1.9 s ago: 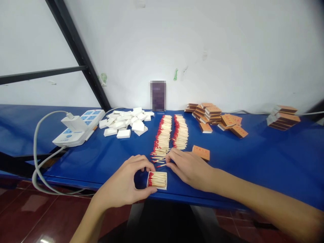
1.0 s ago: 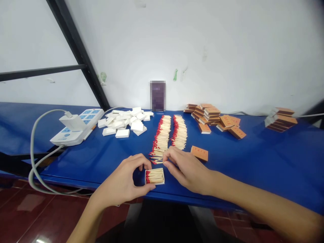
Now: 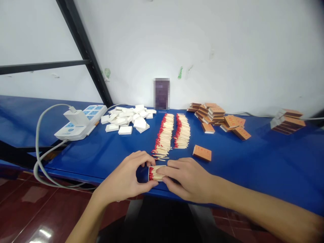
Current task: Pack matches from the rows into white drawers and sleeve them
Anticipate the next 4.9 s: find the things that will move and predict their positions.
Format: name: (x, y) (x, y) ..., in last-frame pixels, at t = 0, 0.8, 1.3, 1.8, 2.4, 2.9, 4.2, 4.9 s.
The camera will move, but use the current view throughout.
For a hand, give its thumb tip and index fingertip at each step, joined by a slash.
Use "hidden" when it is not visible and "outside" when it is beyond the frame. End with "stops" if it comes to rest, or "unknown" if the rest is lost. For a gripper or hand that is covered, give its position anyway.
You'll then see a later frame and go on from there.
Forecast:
left hand: (156, 180)/(154, 170) (155, 182)/(155, 169) (151, 162)/(156, 159) (151, 165)/(156, 162) (152, 169)/(162, 160) (147, 167)/(161, 159) (147, 167)/(157, 161) (148, 162)/(155, 151)
right hand: (165, 178)/(160, 179) (170, 163)/(166, 164) (171, 163)/(164, 161) (171, 163)/(166, 162) (170, 163)/(166, 162) (170, 164)/(168, 166) (169, 165)/(165, 164) (170, 162)/(163, 158)

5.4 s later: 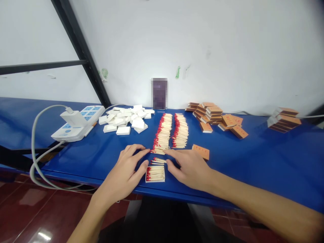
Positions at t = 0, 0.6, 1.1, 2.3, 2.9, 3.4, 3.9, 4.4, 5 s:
left hand: (147, 160)/(152, 151) (147, 160)/(152, 152) (148, 160)/(153, 153) (153, 182)/(154, 167) (153, 188)/(154, 174) (154, 188)/(155, 173) (155, 187)/(154, 172) stops
right hand: (168, 160)/(163, 153) (168, 161)/(162, 154) (167, 162)/(162, 159) (168, 162)/(165, 163) (170, 163)/(168, 163) (169, 161)/(165, 164) (165, 165)/(163, 164) (166, 164)/(164, 163) (167, 163)/(167, 164)

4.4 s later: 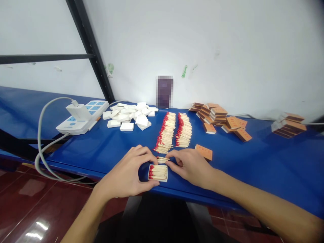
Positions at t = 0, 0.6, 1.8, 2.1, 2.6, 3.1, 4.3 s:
small bunch of matches: (163, 160) (164, 160) (164, 160) (164, 159) (160, 171) (159, 171) hidden
right hand: (168, 162)/(166, 161) (170, 161)/(169, 162) (170, 160)/(170, 161) (172, 161)/(171, 162) (168, 174)/(169, 176) (167, 177)/(167, 179) (171, 164)/(170, 167)

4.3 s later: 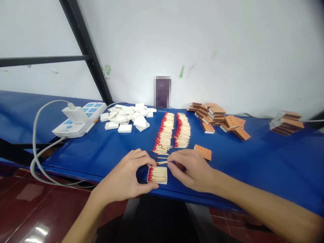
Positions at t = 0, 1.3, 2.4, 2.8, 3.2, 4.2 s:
right hand: (170, 166)/(168, 168) (169, 164)/(169, 166) (168, 164)/(168, 164) (169, 163)/(169, 164) (170, 163)/(168, 163) (169, 161)/(169, 161)

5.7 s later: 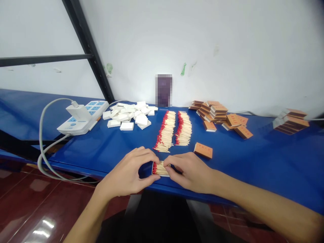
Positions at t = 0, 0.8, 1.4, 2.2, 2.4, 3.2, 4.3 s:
white drawer filled with matches: (160, 169) (161, 168) (162, 167) (161, 162) (161, 161) (159, 164) hidden
orange matchbox sleeve: (204, 150) (204, 150) (204, 150) hidden hidden (175, 164) (168, 175)
left hand: (159, 175)/(160, 168) (160, 176)/(162, 170) (159, 175)/(162, 165) (158, 168)/(159, 162) (157, 168)/(155, 163) (156, 171)/(149, 169) (158, 189)/(159, 158)
right hand: (168, 169)/(166, 173) (169, 168)/(167, 170) (170, 167)/(167, 170) (196, 146)/(200, 147) (197, 153)/(199, 152) (177, 171)/(173, 164) (173, 185)/(161, 172)

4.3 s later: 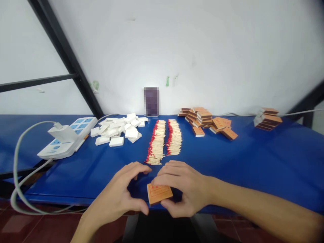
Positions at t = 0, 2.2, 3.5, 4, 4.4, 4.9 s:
orange matchbox sleeve: (159, 192) (283, 106) (274, 108) (273, 110) (272, 107) (272, 107)
empty white drawer: (116, 142) hidden hidden hidden hidden (123, 159)
right hand: (165, 202)/(152, 189) (274, 114)/(283, 103) (254, 108)/(262, 110) (254, 116)/(258, 116) (258, 98)/(262, 95) (205, 140)/(200, 140)

